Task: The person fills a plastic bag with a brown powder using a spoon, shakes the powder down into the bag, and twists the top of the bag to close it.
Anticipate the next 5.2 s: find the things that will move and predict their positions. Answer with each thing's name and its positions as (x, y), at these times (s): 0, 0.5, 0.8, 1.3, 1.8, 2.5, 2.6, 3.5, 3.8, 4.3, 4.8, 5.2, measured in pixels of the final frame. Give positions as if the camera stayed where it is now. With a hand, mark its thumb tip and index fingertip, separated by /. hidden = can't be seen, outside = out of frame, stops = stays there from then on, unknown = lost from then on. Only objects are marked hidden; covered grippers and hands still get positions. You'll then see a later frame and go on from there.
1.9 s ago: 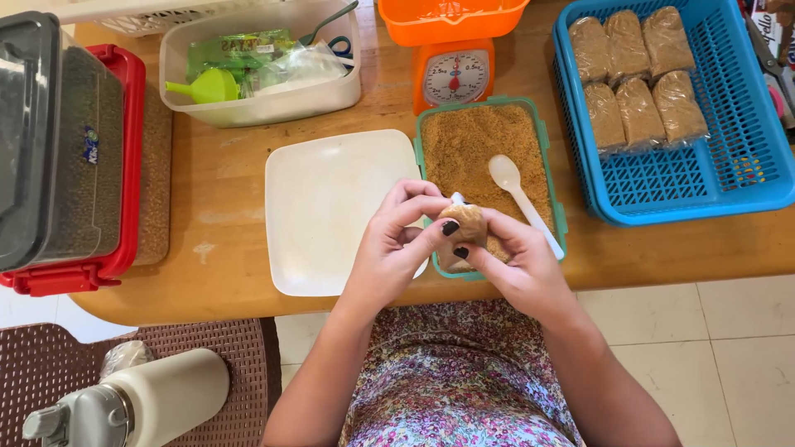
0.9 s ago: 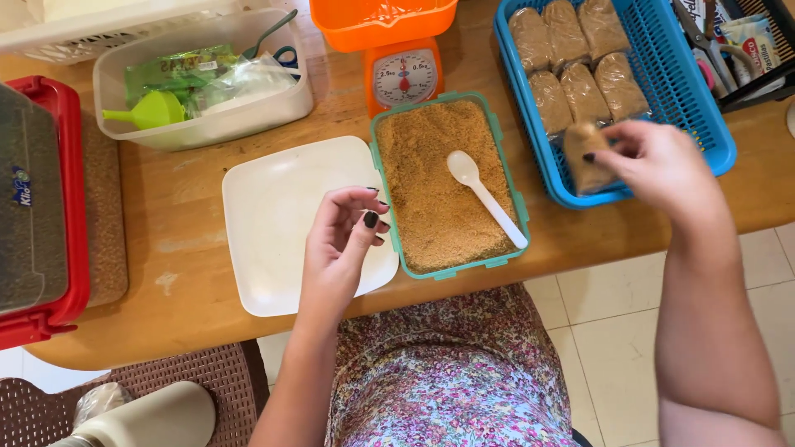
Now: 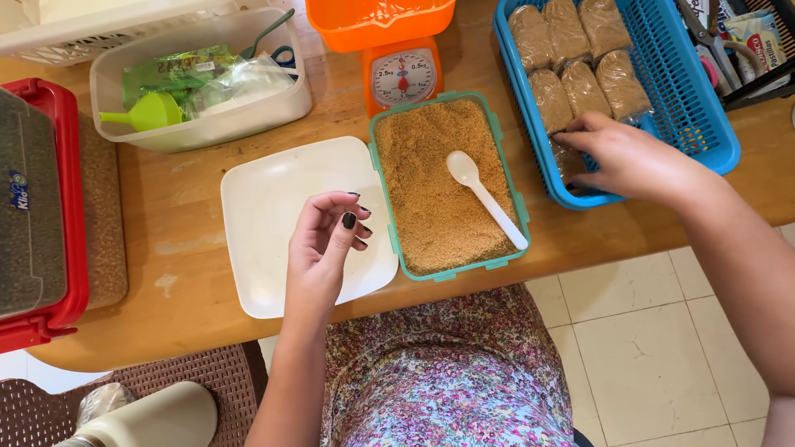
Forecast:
clear plastic bag: hidden hidden hidden hidden hidden hidden hidden hidden (270, 182) (380, 271) (362, 228) (386, 227)
thin bunch of clear plastic bags: (246, 82) (246, 82) (246, 82) (260, 78) (203, 28) (346, 265) (342, 252) (290, 215) (317, 228) (298, 224) stops
left hand: (349, 217)/(355, 204) (344, 210)/(352, 201) (304, 187)/(315, 161) (265, 97)/(246, 100) outside (318, 218)/(338, 217) (301, 211)/(310, 215) (184, 184)/(206, 178) (224, 187)/(250, 180) (370, 253)/(376, 250) (247, 200)/(264, 208) (270, 213)/(293, 219)
right hand: (577, 186)/(558, 137) (586, 185)/(580, 169) (574, 175)/(566, 160) (560, 202)/(559, 190) (521, 219)/(519, 207) (387, 279)/(385, 281) (408, 259)/(401, 252) (366, 227)/(355, 213) (346, 274)/(340, 231) (377, 270)/(360, 238) (461, 231)/(457, 225) (485, 210)/(477, 202)

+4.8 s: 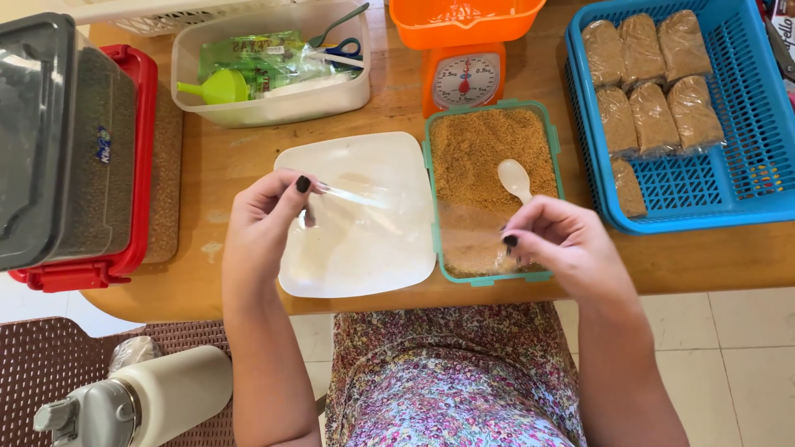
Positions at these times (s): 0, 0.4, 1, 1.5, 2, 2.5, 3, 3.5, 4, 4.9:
clear plastic bag: (410, 221) (429, 224) (416, 198) (445, 221) (441, 219) (441, 211) (432, 209) (444, 213) (451, 215) (440, 209)
left hand: (306, 180)/(320, 189) (319, 196)/(340, 204) (307, 182)/(305, 157) (455, 235)/(452, 227) (417, 216)/(426, 212) (440, 234)/(441, 225) (422, 215)/(422, 204) (442, 223)/(439, 215) (453, 224)/(452, 212) (427, 212)/(431, 209)
right hand: (507, 238)/(503, 232) (533, 221)/(526, 212) (508, 215)/(508, 211) (455, 226)/(458, 216) (454, 231)/(463, 201) (459, 223)/(458, 200) (453, 235)/(439, 235) (459, 222)/(454, 216) (468, 223)/(462, 216) (552, 248)/(565, 248)

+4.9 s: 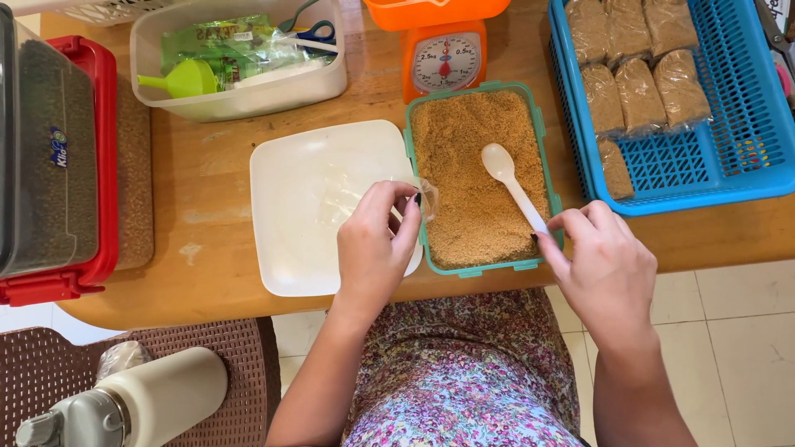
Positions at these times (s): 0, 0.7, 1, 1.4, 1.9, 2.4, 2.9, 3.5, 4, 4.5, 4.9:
clear plastic bag: (425, 201) (429, 201) (421, 195) (426, 180) (429, 176) (436, 168) (442, 176) (436, 166) (430, 167) stops
white plastic spoon: (518, 194) (510, 171) (550, 136) (539, 118) (517, 141) (544, 159) (533, 186) (463, 189) (513, 181) (528, 113) (514, 118)
left hand: (412, 204)/(415, 202) (416, 203)/(421, 197) (406, 196)/(410, 190) (414, 181)/(416, 175) (420, 176)/(422, 170) (426, 164)/(429, 154) (441, 168)/(446, 161) (431, 166)/(436, 157) (417, 161)/(421, 156) (411, 163)/(416, 156) (412, 165)/(417, 157)
right hand: (541, 235)/(554, 234) (529, 186)/(526, 178) (579, 136)/(570, 129) (570, 119)/(558, 114) (540, 145)/(532, 136) (601, 169)/(582, 156) (592, 192)/(571, 181) (488, 207)/(466, 196) (551, 197)/(534, 185) (561, 134)/(536, 122) (540, 135)/(517, 126)

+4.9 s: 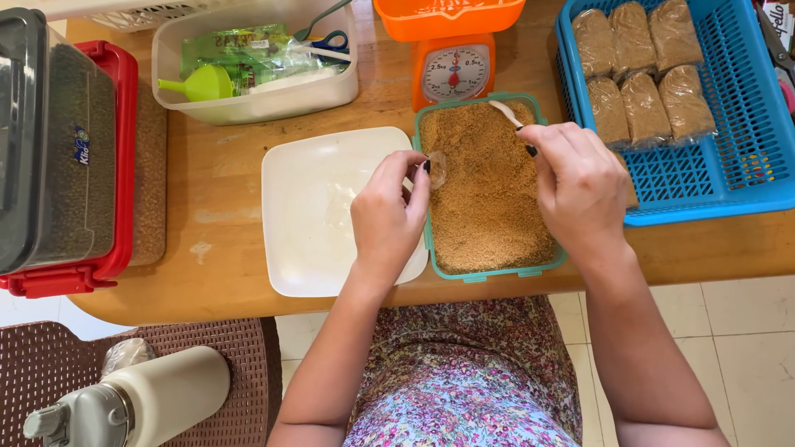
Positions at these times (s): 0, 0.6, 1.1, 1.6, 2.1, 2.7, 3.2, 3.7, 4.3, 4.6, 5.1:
white plastic spoon: (519, 125) (499, 154) (491, 131) (497, 146) (475, 145) (474, 138) (466, 150) (484, 143) (527, 175) (518, 167) (540, 182)
right hand: (545, 144)/(523, 134) (518, 180)/(498, 169) (508, 147)/(491, 144) (519, 167)/(496, 160) (491, 158)/(473, 157) (496, 149)/(470, 149) (483, 162)/(470, 167) (507, 163)/(486, 156) (552, 194)/(541, 174) (545, 178)/(533, 160) (586, 198)/(568, 184)

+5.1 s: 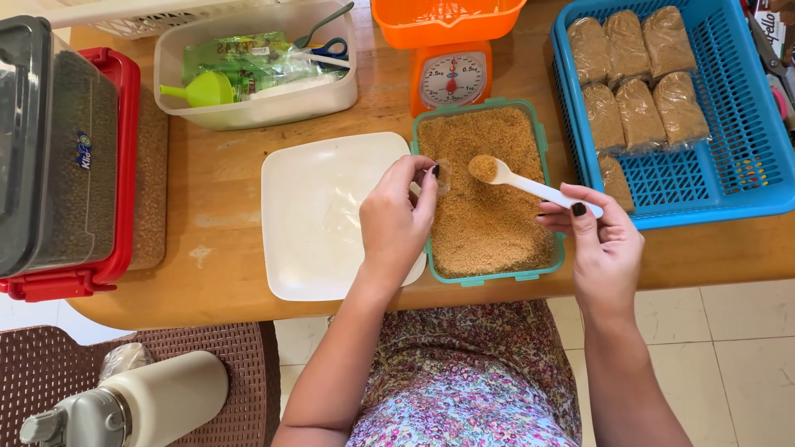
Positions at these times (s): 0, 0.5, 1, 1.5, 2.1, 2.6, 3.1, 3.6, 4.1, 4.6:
white plastic spoon: (535, 187) (538, 191) (520, 200) (467, 196) (555, 195) (503, 191) (544, 195) (516, 204) (467, 200) (551, 190)
right hand: (580, 204)/(564, 189) (583, 205)/(566, 192) (575, 212)/(554, 200) (494, 207)/(477, 193) (601, 204)/(587, 197) (533, 204)/(521, 187) (596, 216)/(580, 199) (568, 219)/(550, 206) (499, 216)/(483, 200) (590, 210)/(580, 194)

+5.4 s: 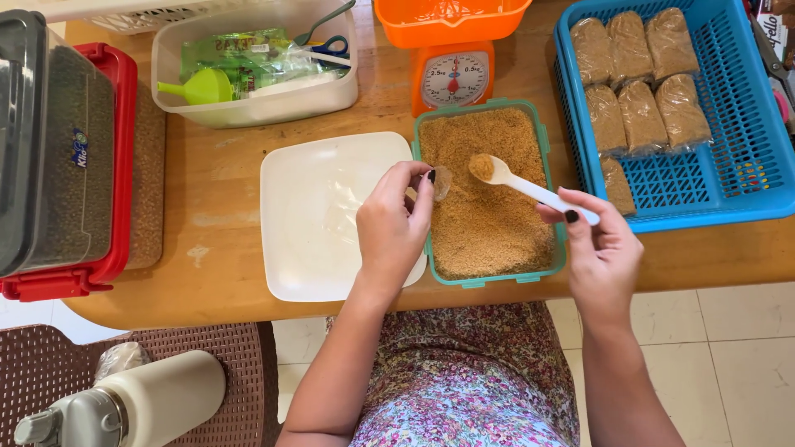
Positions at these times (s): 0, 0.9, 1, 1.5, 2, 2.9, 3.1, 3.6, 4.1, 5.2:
white plastic spoon: (534, 191) (497, 201) (479, 203) (537, 202) (495, 201) (533, 210) (515, 212) (456, 206) (539, 211) (541, 206)
right hand: (571, 209)/(557, 194) (531, 219)/(516, 202) (505, 217)/(493, 200) (574, 226)/(561, 213) (520, 219)/(513, 206) (586, 226)/(573, 214) (568, 228)/(551, 215) (488, 232)/(461, 220) (574, 227)/(566, 214) (589, 224)/(577, 211)

